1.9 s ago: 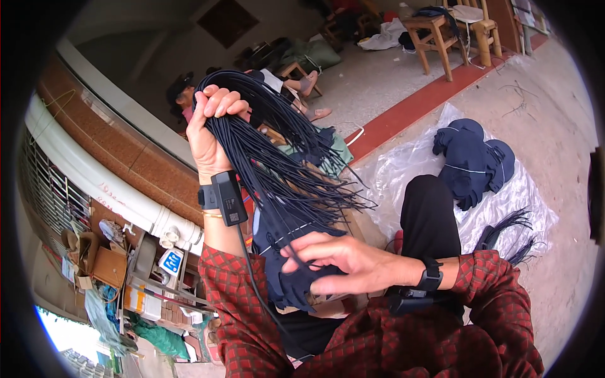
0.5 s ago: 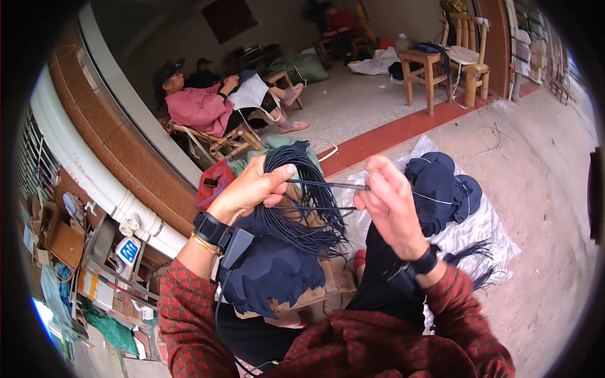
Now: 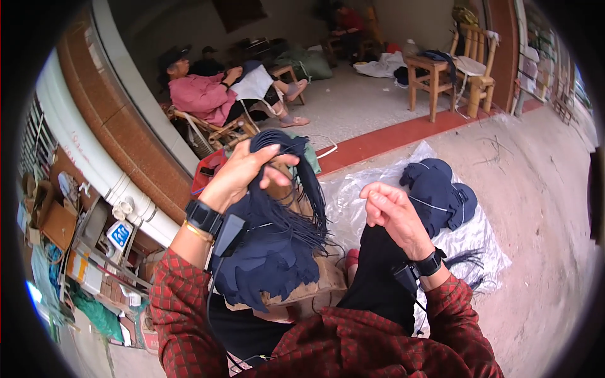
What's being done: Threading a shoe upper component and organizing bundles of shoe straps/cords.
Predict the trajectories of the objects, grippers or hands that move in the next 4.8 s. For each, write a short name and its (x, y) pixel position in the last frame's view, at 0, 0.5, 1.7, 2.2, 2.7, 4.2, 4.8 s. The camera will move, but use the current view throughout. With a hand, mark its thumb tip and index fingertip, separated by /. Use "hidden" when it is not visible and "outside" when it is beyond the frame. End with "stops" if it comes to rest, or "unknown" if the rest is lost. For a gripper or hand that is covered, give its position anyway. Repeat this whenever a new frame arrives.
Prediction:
bundle of dark navy cords: (274, 142) (311, 122) (287, 89) (271, 63) (274, 78) (264, 50) (259, 38)
left hand: (278, 145)/(284, 148) (318, 138)/(301, 145) (294, 91)/(289, 97) (281, 56)/(270, 76) (285, 70)/(269, 92) (270, 37)/(248, 61) (270, 24)/(250, 46)
right hand: (377, 190)/(365, 192) (309, 157)/(295, 112) (296, 223)/(298, 200) (333, 210)/(319, 202) (333, 157)/(327, 155) (359, 119)/(361, 133) (367, 138)/(365, 145)

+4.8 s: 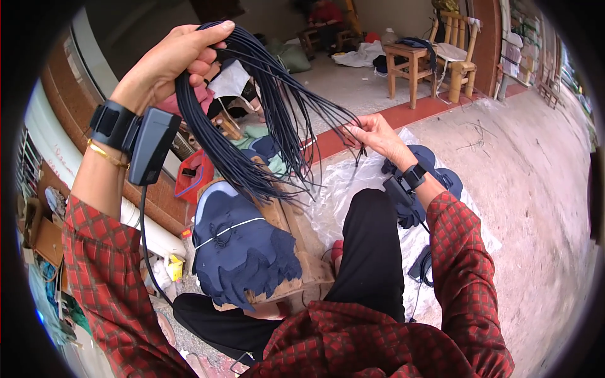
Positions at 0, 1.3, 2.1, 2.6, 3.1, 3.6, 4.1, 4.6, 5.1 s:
bundle of dark navy cords: (229, 36) (234, 55) (265, 44) (267, 52) (245, 85) (251, 92) (255, 80) (249, 72) (221, 95)
left hand: (237, 20)/(219, 45) (245, 46)/(229, 74) (269, 35)/(255, 64) (275, 47)/(260, 68) (257, 70)/(243, 89) (262, 78)/(244, 100) (270, 87)/(261, 100) (228, 114)/(223, 113) (239, 193)/(250, 194)
right hand: (345, 128)/(344, 135) (297, 190)/(288, 185) (300, 163)/(310, 152) (297, 152)/(298, 157) (314, 169)/(314, 180) (334, 149)/(337, 148) (259, 106)/(265, 107) (260, 98)/(277, 89) (228, 120)/(239, 116)

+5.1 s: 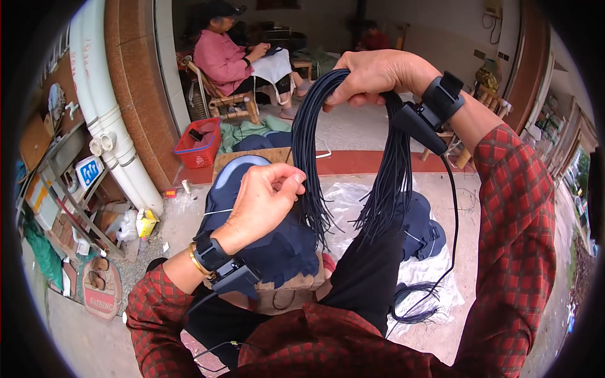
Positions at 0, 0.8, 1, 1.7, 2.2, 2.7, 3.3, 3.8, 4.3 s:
bundle of dark navy cords: (331, 80) (342, 54) (365, 37) (346, 31) (329, 32) (327, 30) (324, 37) (333, 40) (350, 32)
left hand: (298, 175)/(304, 180) (290, 193)/(294, 205) (291, 199)/(293, 212) (302, 185)/(298, 181) (315, 169)/(311, 176) (309, 165)/(315, 170) (301, 159)/(308, 168) (300, 179)/(308, 186) (303, 196)/(302, 197)
right hand: (329, 105)/(333, 107) (341, 85)/(354, 85) (365, 68)/(380, 66) (347, 54)/(352, 60) (331, 56)/(335, 63) (331, 59)/(334, 62) (330, 67)/(334, 70) (337, 67)/(348, 67) (350, 54)/(364, 54)

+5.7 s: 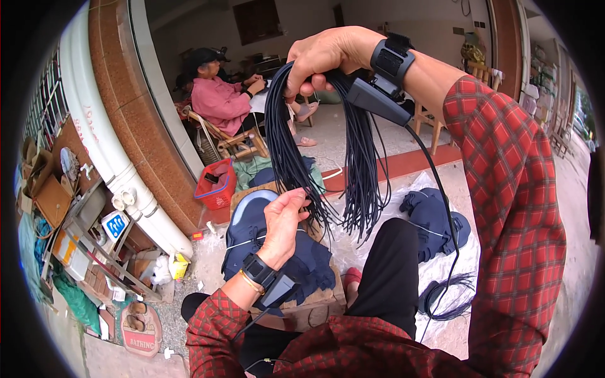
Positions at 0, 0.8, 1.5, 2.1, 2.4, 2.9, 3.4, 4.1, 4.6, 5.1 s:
bundle of dark navy cords: (285, 74) (301, 73) (315, 75) (312, 75) (315, 75) (325, 74) (323, 41) (310, 69) (291, 88) (306, 64)
left hand: (301, 192)/(308, 190) (309, 195)/(305, 192) (314, 193)/(315, 190) (317, 191)/(317, 189) (320, 190)/(322, 190) (316, 201)/(317, 202) (316, 213)/(316, 214) (293, 190)/(298, 188) (309, 189)/(303, 180) (312, 224)/(305, 214)
right hand: (289, 99)/(294, 101) (302, 94)/(306, 100) (313, 92)/(316, 102) (309, 96)/(312, 104) (310, 95)/(313, 103) (325, 92)/(326, 97) (326, 58)/(335, 61) (309, 93)/(314, 97) (292, 110)/(304, 112) (308, 87)/(310, 90)

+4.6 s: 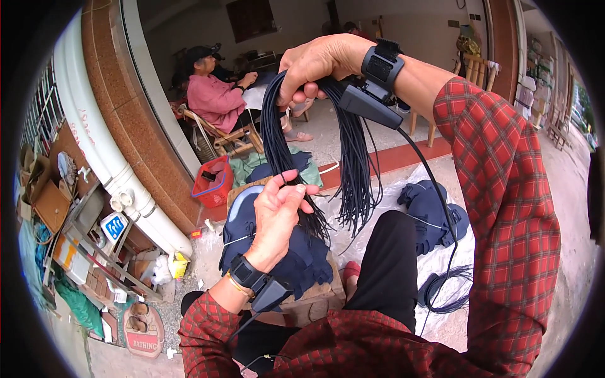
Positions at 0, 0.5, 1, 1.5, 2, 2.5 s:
bundle of dark navy cords: (279, 83) (294, 59) (286, 118) (273, 99) (289, 94) (314, 87)
left hand: (301, 184)/(295, 175) (306, 219)/(299, 209) (309, 149)/(304, 141) (258, 107)/(261, 110) (276, 100)/(277, 104) (308, 106)/(312, 110)
right hand: (281, 106)/(293, 107) (296, 82)/(298, 85) (289, 144)/(300, 142) (351, 200)/(343, 202) (404, 209)/(397, 218) (415, 191)/(406, 196)

